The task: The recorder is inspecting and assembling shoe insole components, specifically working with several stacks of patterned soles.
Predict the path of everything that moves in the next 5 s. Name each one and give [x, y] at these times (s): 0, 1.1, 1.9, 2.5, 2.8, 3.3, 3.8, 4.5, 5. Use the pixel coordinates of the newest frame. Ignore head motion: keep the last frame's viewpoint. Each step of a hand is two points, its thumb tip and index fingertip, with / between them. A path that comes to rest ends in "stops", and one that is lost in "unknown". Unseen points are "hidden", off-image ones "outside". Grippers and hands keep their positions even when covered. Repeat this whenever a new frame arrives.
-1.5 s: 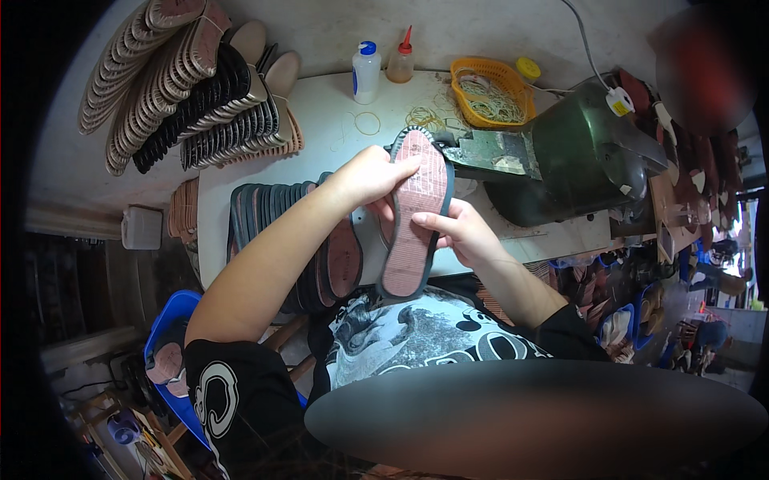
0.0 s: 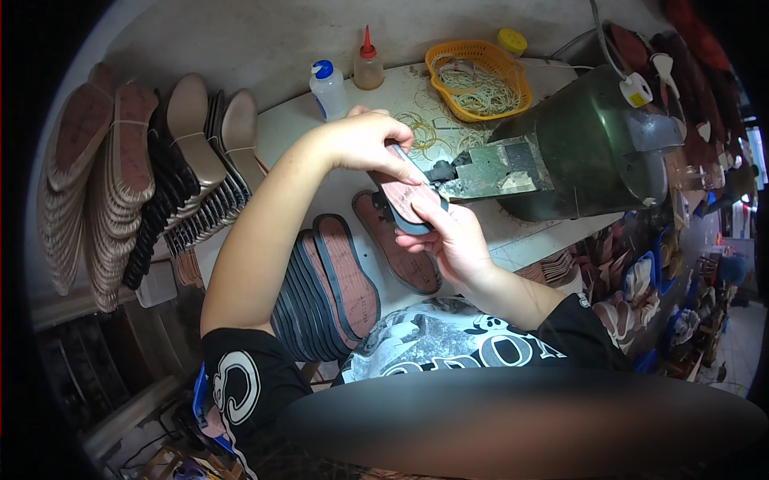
pink insole with dark edging: [400, 186] [365, 212] [364, 259] [403, 263] [435, 251] [428, 217] [382, 253] [437, 295] [409, 318]
left hand: [411, 186]/[398, 159] [395, 187]/[367, 201] [394, 196]/[381, 215] [405, 195]/[396, 212] [409, 185]/[402, 215] [400, 163]/[379, 194] [339, 209]/[354, 198] [416, 296]/[392, 265] [353, 327]/[397, 259]
right hand: [423, 200]/[405, 210] [416, 200]/[398, 205] [418, 191]/[403, 199] [416, 199]/[405, 207] [420, 197]/[412, 202] [461, 231]/[449, 240] [417, 285]/[411, 283] [440, 292]/[436, 314] [435, 317]/[431, 305]

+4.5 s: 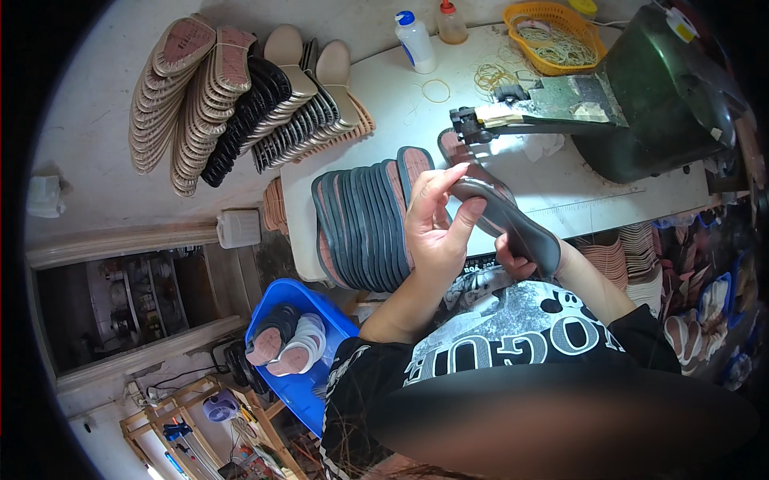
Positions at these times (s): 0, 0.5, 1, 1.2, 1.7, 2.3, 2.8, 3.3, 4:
pink insole with dark edging: [507, 222] [475, 239] [493, 234] [500, 233] [487, 246] [490, 229] [512, 233] [504, 246] [447, 131]
left hand: [483, 207]/[460, 168] [411, 220]/[466, 164] [485, 239]/[471, 185] [494, 243]/[489, 184] [465, 229]/[483, 217] [482, 231]/[480, 209] [509, 236]/[507, 217] [504, 193]/[542, 208] [460, 124]/[439, 121]
right hand: [514, 231]/[506, 253] [504, 252]/[502, 242] [508, 257]/[520, 221] [516, 251]/[525, 213] [505, 252]/[495, 220] [539, 234]/[525, 196] [541, 240]/[525, 213] [537, 202]/[531, 186] [482, 162]/[457, 175]

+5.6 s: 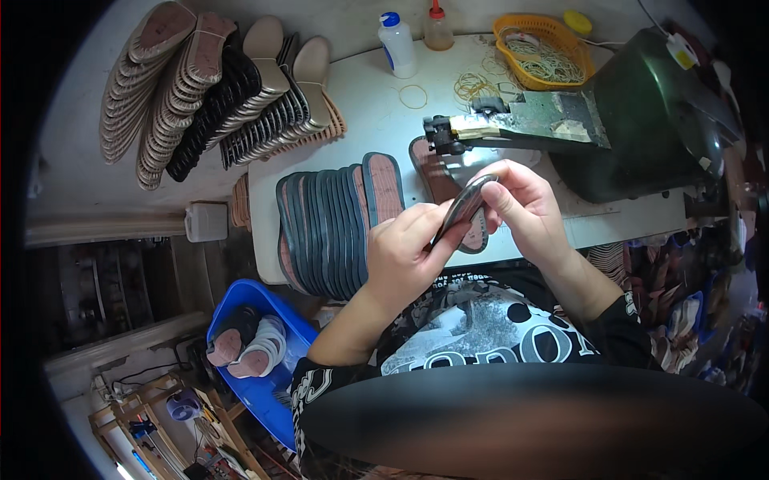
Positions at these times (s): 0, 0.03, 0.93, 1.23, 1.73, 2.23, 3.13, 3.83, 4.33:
pink insole with dark edging: [461, 210] [461, 212] [445, 258] [442, 254] [424, 255] [413, 270] [448, 198] [454, 243] [454, 243]
pink insole with dark edging: [383, 194] [383, 194] [383, 194] [383, 194] [383, 194] [383, 194] [383, 194] [379, 205] [389, 236]
left hand: [458, 228]/[453, 212] [458, 230]/[455, 215] [397, 257]/[397, 239] [394, 236]/[391, 230] [350, 217]/[360, 196] [324, 218]/[341, 198] [392, 228]/[373, 221] [409, 221]/[388, 201] [390, 218]/[362, 180]
right hand: [487, 195]/[475, 181] [485, 197]/[474, 186] [452, 293]/[452, 280] [448, 291]/[454, 278] [432, 290]/[445, 284] [416, 300]/[415, 301] [440, 201]/[453, 170] [414, 245]/[409, 233] [428, 255]/[413, 219]

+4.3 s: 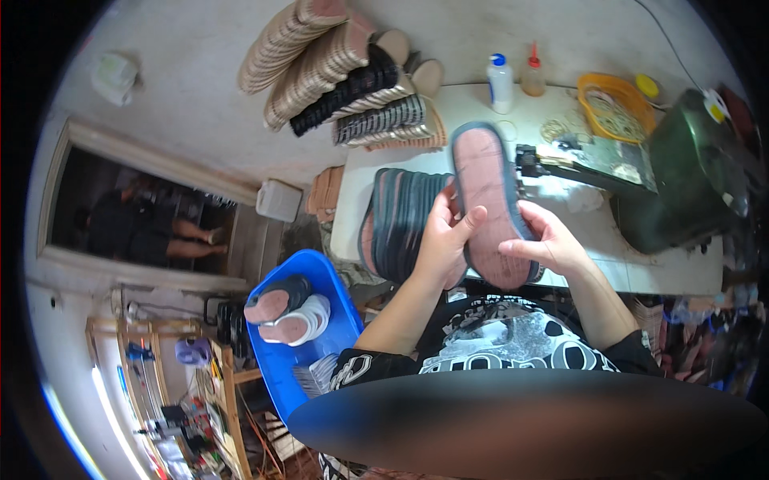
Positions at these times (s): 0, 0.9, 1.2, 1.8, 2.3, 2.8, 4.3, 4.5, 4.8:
pink insole with dark edging: [490, 206] [575, 172] [569, 154] [565, 139] [555, 122] [544, 121] [561, 182] [559, 174] [549, 155]
left hand: [483, 209]/[462, 180] [546, 176]/[537, 165] [542, 142]/[534, 131] [543, 127]/[538, 130] [538, 168]/[541, 141] [532, 151]/[526, 138] [542, 151]/[519, 162] [536, 137]/[511, 148] [531, 122]/[499, 133]
right hand: [505, 249]/[498, 218] [550, 208]/[545, 218] [554, 200]/[538, 201] [546, 205]/[530, 205] [548, 176]/[527, 183] [553, 170]/[533, 166] [551, 239]/[541, 242] [555, 222]/[540, 228] [553, 190]/[539, 194]

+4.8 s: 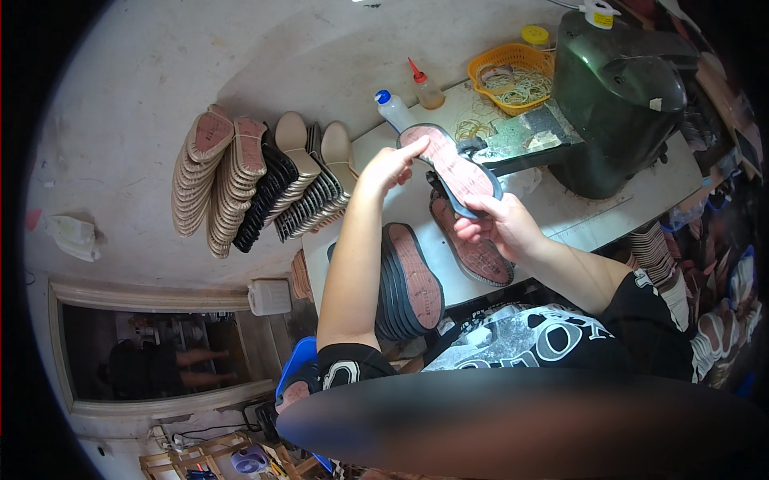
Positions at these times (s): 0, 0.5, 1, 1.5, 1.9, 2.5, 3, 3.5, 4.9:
pink insole with dark edging: [453, 170] [445, 165] [422, 186] [471, 226] [480, 199] [437, 244] [445, 242] [448, 250] [448, 250]
pink insole with dark edging: [415, 276] [415, 276] [415, 276] [415, 276] [415, 276] [415, 276] [415, 276] [403, 264] [450, 196]
left hand: [431, 143]/[410, 167] [446, 162]/[438, 145] [446, 170]/[430, 178] [457, 173]/[445, 199] [451, 155]/[431, 185] [389, 238]/[403, 252] [428, 283]/[413, 280] [418, 280]/[370, 256] [444, 162]/[424, 158]
right hand: [473, 200]/[463, 209] [455, 172]/[445, 188] [460, 159]/[447, 182] [471, 184]/[468, 197] [504, 209]/[497, 218] [457, 258]/[459, 262] [475, 266]/[468, 231] [470, 274]/[459, 242] [476, 233]/[467, 236]

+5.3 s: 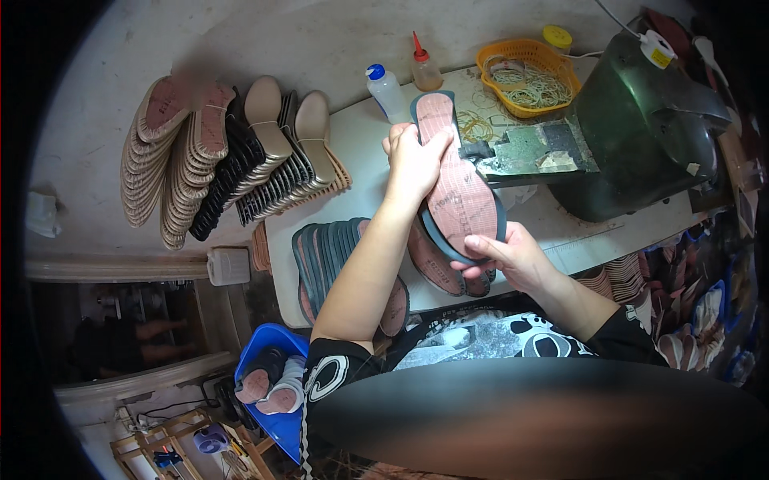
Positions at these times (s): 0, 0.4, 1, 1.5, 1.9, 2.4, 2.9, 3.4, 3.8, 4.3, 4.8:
pink insole with dark edging: [454, 182] [440, 186] [426, 171] [405, 197] [401, 207] [449, 234] [463, 217] [456, 195] [450, 166] [437, 168] [403, 217]
left hand: [449, 135]/[425, 136] [448, 166]/[447, 130] [436, 163]/[427, 149] [431, 178]/[415, 175] [426, 175]/[407, 176] [446, 175]/[435, 204] [448, 179]/[416, 199] [432, 147]/[407, 170] [440, 135]/[427, 104] [441, 164]/[430, 150] [445, 185]/[416, 188]
right hand: [473, 237]/[458, 236] [459, 206]/[442, 212] [462, 186]/[441, 191] [466, 175]/[454, 193] [462, 168]/[450, 186] [458, 219]/[447, 218] [459, 208]/[447, 205] [469, 245]/[461, 254] [460, 195]/[448, 205] [463, 182]/[446, 197] [467, 175]/[451, 194]

